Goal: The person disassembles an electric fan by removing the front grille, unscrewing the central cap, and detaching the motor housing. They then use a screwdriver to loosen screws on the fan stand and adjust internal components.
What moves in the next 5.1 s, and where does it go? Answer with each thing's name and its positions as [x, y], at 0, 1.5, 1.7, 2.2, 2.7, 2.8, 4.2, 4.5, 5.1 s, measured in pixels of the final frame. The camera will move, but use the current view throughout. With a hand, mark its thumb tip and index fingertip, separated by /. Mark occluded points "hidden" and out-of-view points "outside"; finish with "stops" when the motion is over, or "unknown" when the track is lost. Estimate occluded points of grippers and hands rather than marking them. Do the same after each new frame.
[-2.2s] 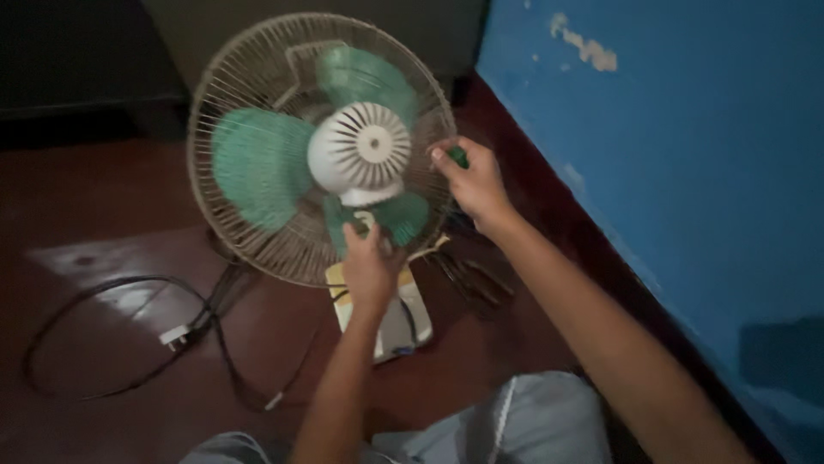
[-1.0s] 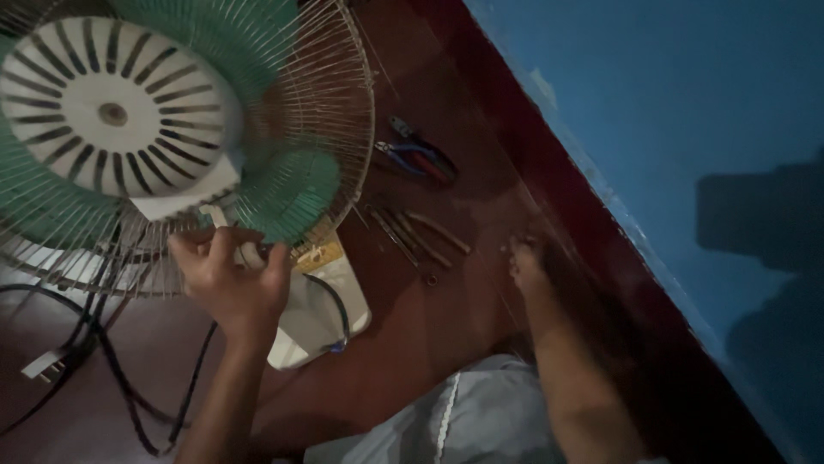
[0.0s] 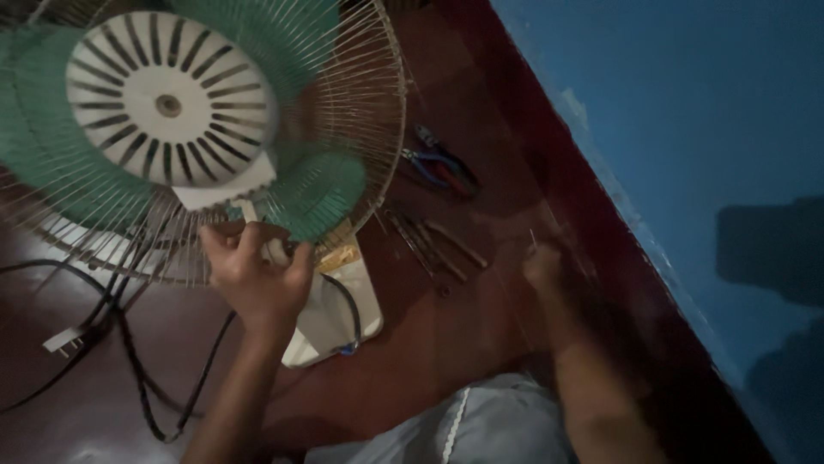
electric fan with green blades: [206, 135] [193, 126] [195, 117] [202, 135] [203, 119] [205, 121] [178, 123] [177, 121] [239, 108]
white vented motor cover: [175, 106] [175, 106] [175, 106] [175, 106] [175, 106] [175, 106] outside outside outside
green-handled screwdriver: [536, 245] [549, 270] stops
brown-handled pliers: [451, 245] [504, 172] [498, 175] stops
thin metal tool: [412, 244] [431, 152] stops
left hand: [301, 244]/[279, 237] [291, 258]/[264, 242] [291, 246]/[261, 232] [297, 241]/[267, 219] [292, 240]/[264, 214] [297, 246]/[265, 216] [296, 263]/[270, 216] [298, 264]/[274, 219] [315, 258]/[290, 232]
right hand: [526, 250]/[533, 246] [436, 187]/[433, 164] [470, 214]/[479, 195] [523, 275]/[521, 249] [456, 222]/[458, 198] [414, 205]/[422, 171] [323, 31]/outside [409, 14]/outside [230, 166]/[141, 126]

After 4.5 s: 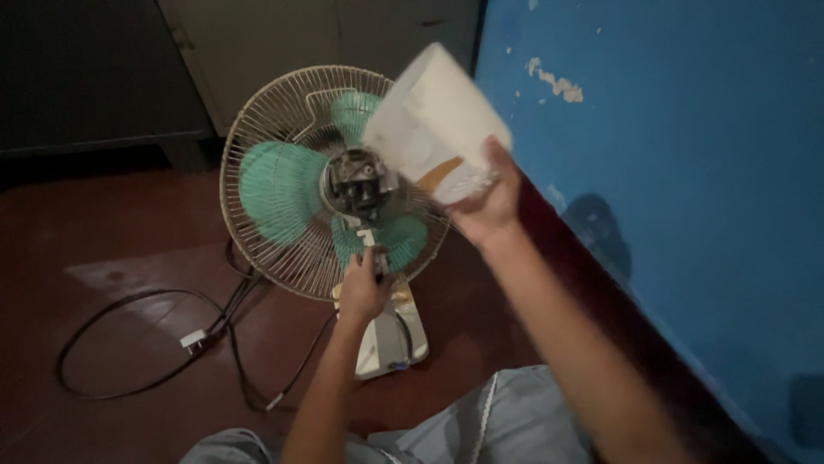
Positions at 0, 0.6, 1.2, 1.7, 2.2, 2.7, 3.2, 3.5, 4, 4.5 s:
electric fan with green blades: [345, 193] [363, 193] [340, 195] [342, 193] [344, 197] [343, 196] [344, 194] [348, 195] stops
white vented motor cover: [435, 125] [329, 188] [551, 241] [503, 275] [507, 260] [507, 260] [509, 254] [494, 236] [536, 220] [515, 202]
left hand: [392, 278]/[383, 249] [394, 285]/[378, 268] [390, 275]/[376, 255] [383, 275]/[370, 258] [383, 276]/[368, 263] [381, 279]/[367, 265] [385, 282]/[371, 266] [391, 278]/[377, 262] [397, 279]/[380, 252] [395, 271]/[377, 248]
right hand: [491, 143]/[454, 132] [418, 189]/[369, 183] [591, 244]/[558, 252] [528, 286]/[523, 297] [526, 319]/[527, 314] [543, 290]/[544, 287] [497, 271]/[483, 262] [514, 266]/[505, 248] [544, 253]/[557, 233] [535, 233]/[557, 221]

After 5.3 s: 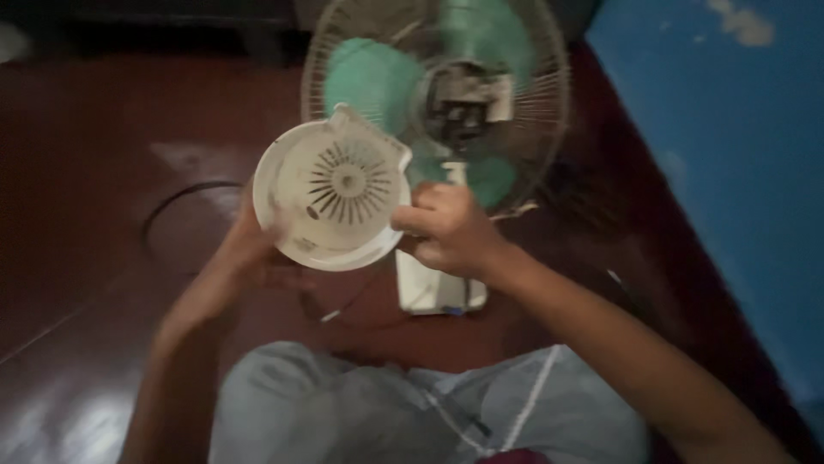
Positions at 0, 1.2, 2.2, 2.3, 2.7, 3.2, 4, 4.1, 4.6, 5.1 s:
electric fan with green blades: [448, 122] [448, 122] [448, 122] [448, 122] [448, 122] [454, 159] [443, 111] [442, 107] [423, 96] [430, 115]
white vented motor cover: [331, 191] [44, 349] outside outside outside outside hidden hidden hidden hidden
black power cord with white plug: [193, 213] [193, 213] [193, 213] [193, 213] [193, 213] [193, 213] [250, 221] [254, 205] [303, 236] [348, 263]
left hand: [272, 226]/[276, 181] [109, 369]/[41, 378] [130, 378]/[142, 381] [130, 356]/[146, 352] [333, 226]/[339, 222] [367, 251]/[359, 245] [310, 236]/[254, 218] [324, 212]/[277, 198] [356, 185]/[330, 177] [349, 263]/[336, 260]
right hand: [405, 238]/[400, 223] [163, 307]/[157, 300] [153, 276]/[151, 258] [168, 257]/[167, 237] [404, 134]/[404, 124] [491, 114]/[503, 92] [490, 108]/[507, 87] [491, 106]/[507, 83] [479, 116]/[492, 92] [469, 112]/[486, 89]

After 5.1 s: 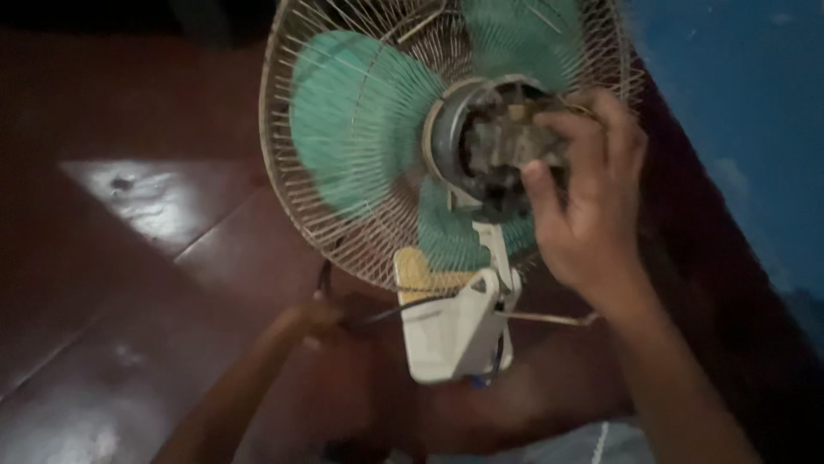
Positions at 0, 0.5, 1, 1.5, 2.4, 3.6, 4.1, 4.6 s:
electric fan with green blades: [457, 155] [462, 150] [466, 162] [469, 158] [463, 149] [480, 166] [496, 156] [500, 148]
green-handled screwdriver: [666, 326] [666, 326] [666, 326] [666, 326] [666, 326] [666, 326] [666, 326] [650, 338]
black power cord with white plug: [337, 309] [344, 295] [399, 304] [396, 291] [415, 293] [420, 291] hidden hidden
left hand: [338, 296]/[322, 289] [341, 274]/[330, 267] [410, 303]/[405, 300] [427, 307]/[424, 296] [400, 284]/[399, 268] [385, 332]/[388, 320] [516, 293]/[494, 238] [510, 292]/[482, 256]
right hand: [527, 162]/[551, 124] [526, 163]/[550, 119] [513, 163]/[539, 120] [514, 163]/[537, 118] [479, 195]/[534, 121] [536, 190]/[565, 113] [705, 315]/[699, 306] [648, 345]/[656, 337]

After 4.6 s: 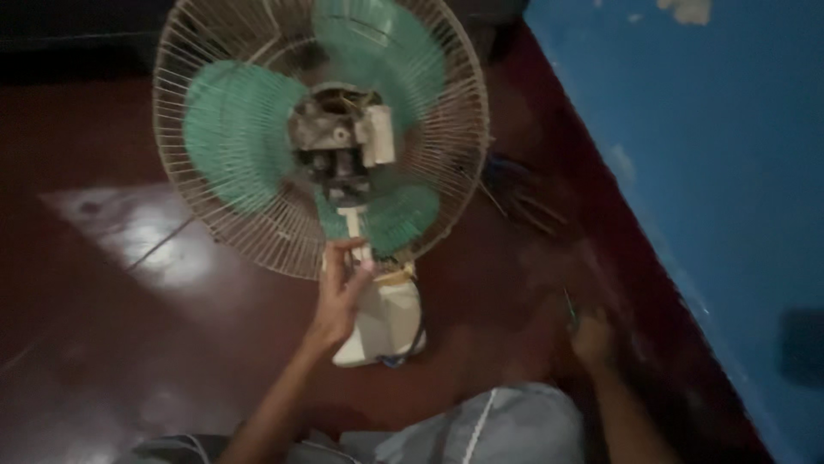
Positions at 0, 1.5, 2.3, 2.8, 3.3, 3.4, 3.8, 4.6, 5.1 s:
electric fan with green blades: [328, 148] [312, 159] [312, 159] [304, 160] [304, 157] [304, 158] stops
green-handled screwdriver: [572, 313] [354, 284] [356, 278] [357, 276] [349, 282] [350, 282] [350, 279] [350, 272] [365, 275]
left hand: [374, 268]/[359, 242] [402, 280]/[349, 235] [402, 288]/[353, 235] [399, 292]/[351, 238] [399, 291]/[349, 237] [400, 289]/[348, 237] [389, 284]/[347, 236] [360, 265]/[369, 253] [368, 265]/[371, 254]
right hand: [569, 319]/[578, 312] [371, 286]/[391, 281] [372, 277]/[392, 259] [375, 270]/[407, 270] [373, 282]/[388, 270] [377, 284]/[388, 268] [371, 292]/[352, 267] [362, 276]/[374, 249] [377, 267]/[398, 258]

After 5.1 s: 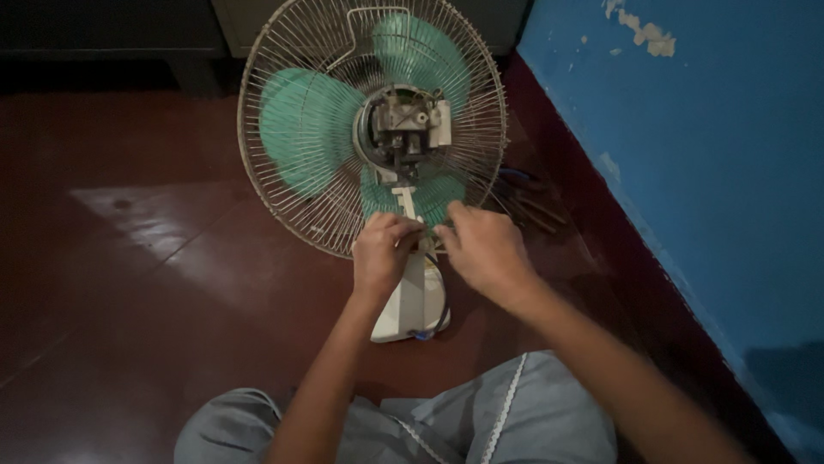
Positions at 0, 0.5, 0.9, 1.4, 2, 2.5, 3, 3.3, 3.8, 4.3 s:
right hand: [436, 229]/[453, 222] [437, 228]/[456, 227] [441, 234]/[458, 234] [420, 244]/[432, 241] [444, 229]/[451, 229] [431, 242]/[443, 220] [440, 242]/[437, 225] [428, 232]/[457, 223] [425, 254]/[440, 241] [430, 225]/[449, 238]

